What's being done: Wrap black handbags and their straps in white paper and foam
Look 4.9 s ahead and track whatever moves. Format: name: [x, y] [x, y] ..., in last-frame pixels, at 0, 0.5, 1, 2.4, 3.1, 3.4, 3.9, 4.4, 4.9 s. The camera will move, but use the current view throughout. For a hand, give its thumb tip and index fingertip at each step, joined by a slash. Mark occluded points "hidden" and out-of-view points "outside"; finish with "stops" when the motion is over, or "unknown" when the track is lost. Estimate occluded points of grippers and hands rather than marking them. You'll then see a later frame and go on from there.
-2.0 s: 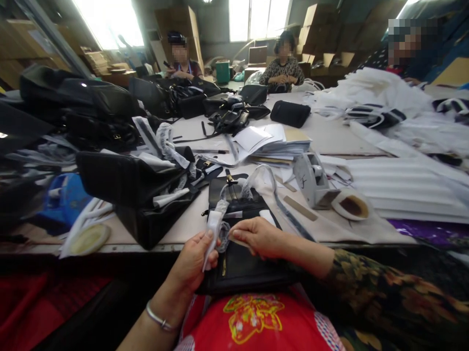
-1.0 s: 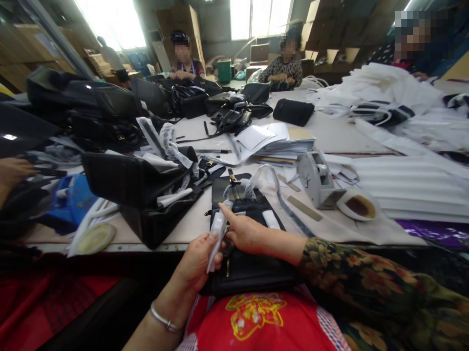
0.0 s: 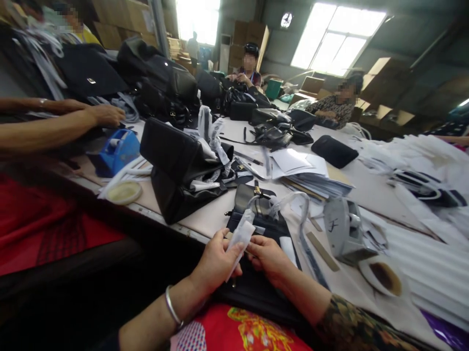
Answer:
coiled strap wrapped in white paper: [242, 237] [241, 234] [243, 234] [241, 238] [236, 246] [237, 243] [237, 240] [235, 241] [240, 239]
brown cardboard strip: hidden [246, 247] [232, 232] hidden hidden hidden hidden hidden hidden
left hand: [245, 241]/[229, 228] [241, 242]/[226, 220] [245, 247]/[232, 229] [244, 246]/[239, 253] [247, 256]/[244, 255] [247, 250]/[246, 253] [247, 251]/[243, 255] [245, 249]/[242, 259] [247, 250]/[240, 263]
right hand: [241, 241]/[244, 246] [249, 240]/[243, 242] [244, 243]/[237, 241] [252, 247]/[250, 254] [241, 247]/[242, 250] [241, 246]/[243, 249] [246, 250]/[251, 251] [244, 250]/[249, 251] [248, 258]/[250, 257]

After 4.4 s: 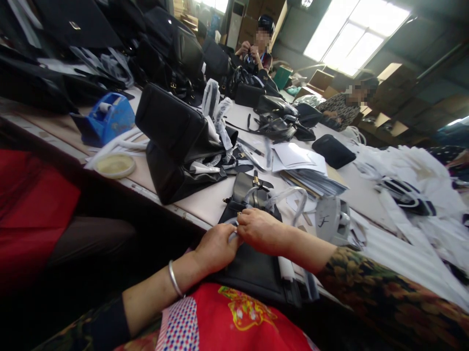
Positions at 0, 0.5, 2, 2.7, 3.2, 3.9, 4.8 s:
coiled strap wrapped in white paper: [233, 228] [238, 226] hidden [244, 226] [239, 228] [235, 226] [239, 227]
right hand: [241, 237]/[245, 238] [245, 245]/[246, 244] [352, 225]/[350, 227] [353, 257]/[351, 259] [263, 245]/[264, 256] [238, 234]/[244, 244] [243, 239]/[248, 239]

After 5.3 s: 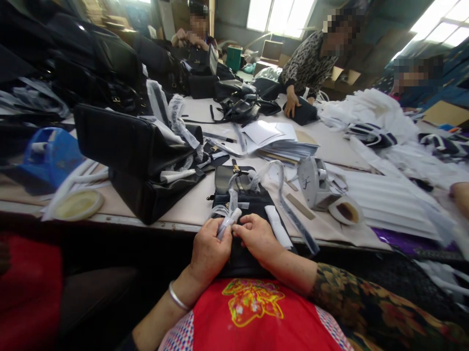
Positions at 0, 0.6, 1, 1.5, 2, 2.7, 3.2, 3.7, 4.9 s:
left hand: [227, 227]/[229, 225] [224, 225]/[224, 220] [223, 225]/[224, 221] [223, 224]/[223, 221] [222, 222]/[220, 219] [220, 216]/[220, 219] [218, 216]/[222, 222] [220, 217]/[224, 224] unknown
right hand: [234, 226]/[239, 223] [231, 224]/[227, 227] [229, 223]/[226, 230] [230, 223]/[224, 228] [225, 224]/[227, 220] [223, 219]/[231, 228] [228, 221]/[228, 225] [226, 229]/[227, 228] [377, 214]/[367, 207]

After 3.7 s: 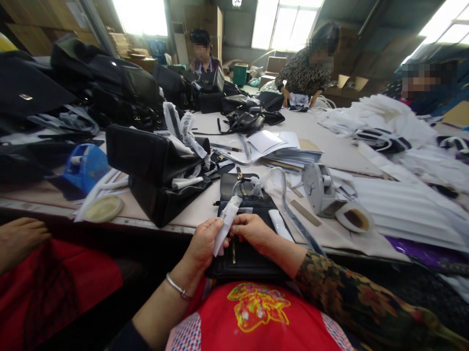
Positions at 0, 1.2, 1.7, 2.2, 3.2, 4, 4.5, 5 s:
coiled strap wrapped in white paper: [228, 219] hidden hidden [275, 199] [239, 224] [237, 224] [236, 222] [231, 231]
white foam sheet: hidden hidden [428, 198] [372, 171] [296, 232] [279, 253] [261, 230] [258, 230]
right hand: [230, 231]/[230, 231] [385, 220]/[374, 213] [398, 209]/[398, 210] [365, 194]/[357, 194] [318, 224]/[314, 220] [294, 237]/[288, 234] [276, 214]/[272, 214] [246, 289]/[235, 270]

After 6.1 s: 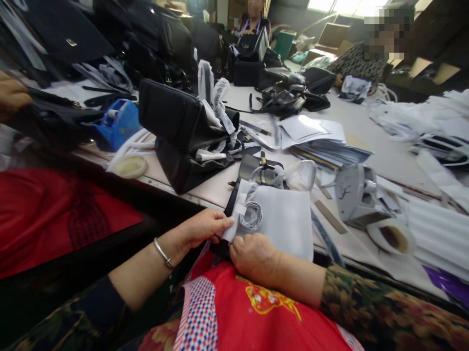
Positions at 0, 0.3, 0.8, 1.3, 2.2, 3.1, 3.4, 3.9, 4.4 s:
white foam sheet: [278, 221] [279, 222] [277, 223] [273, 222] [268, 233] [273, 228] [267, 229] [269, 217] [268, 216]
small white foam roll: hidden hidden hidden hidden hidden hidden [338, 261] [338, 297] [337, 307]
left hand: [240, 220]/[227, 230] [230, 218]/[228, 223] [231, 229]/[228, 231] [223, 239]/[217, 240] [218, 246]/[220, 246] [300, 270]/[318, 235] [292, 239]/[293, 230] [295, 223]/[298, 222] [301, 245]/[303, 224]
right hand: [234, 254]/[237, 255] [234, 247]/[234, 248] [234, 252]/[227, 246] [249, 272]/[238, 260] [301, 231]/[304, 213] [298, 227]/[298, 222] [331, 263]/[333, 253] [331, 296]/[336, 286] [336, 317]/[333, 298]

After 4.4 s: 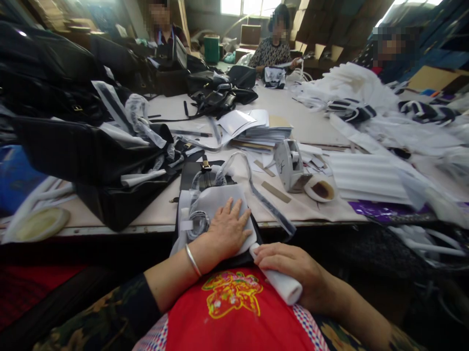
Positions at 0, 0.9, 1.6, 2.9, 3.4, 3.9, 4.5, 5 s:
white foam sheet: [220, 216] [215, 213] [212, 230] stops
small white foam roll: [277, 276] [245, 232] [242, 225] stops
long black strap in white sleeve: [256, 193] [256, 193] [256, 193] [248, 181] [263, 170] [251, 159] [214, 179] [194, 162]
left hand: [250, 231]/[250, 211] [235, 238]/[246, 231] [184, 195]/[180, 201] [169, 200]/[171, 199] unknown
right hand: [269, 288]/[260, 274] [246, 223]/[238, 220] [224, 191]/[231, 189] [242, 185]/[246, 178] [247, 159]/[256, 163] [234, 131]/[238, 134] [210, 186]/[213, 189] [206, 171]/[209, 183]

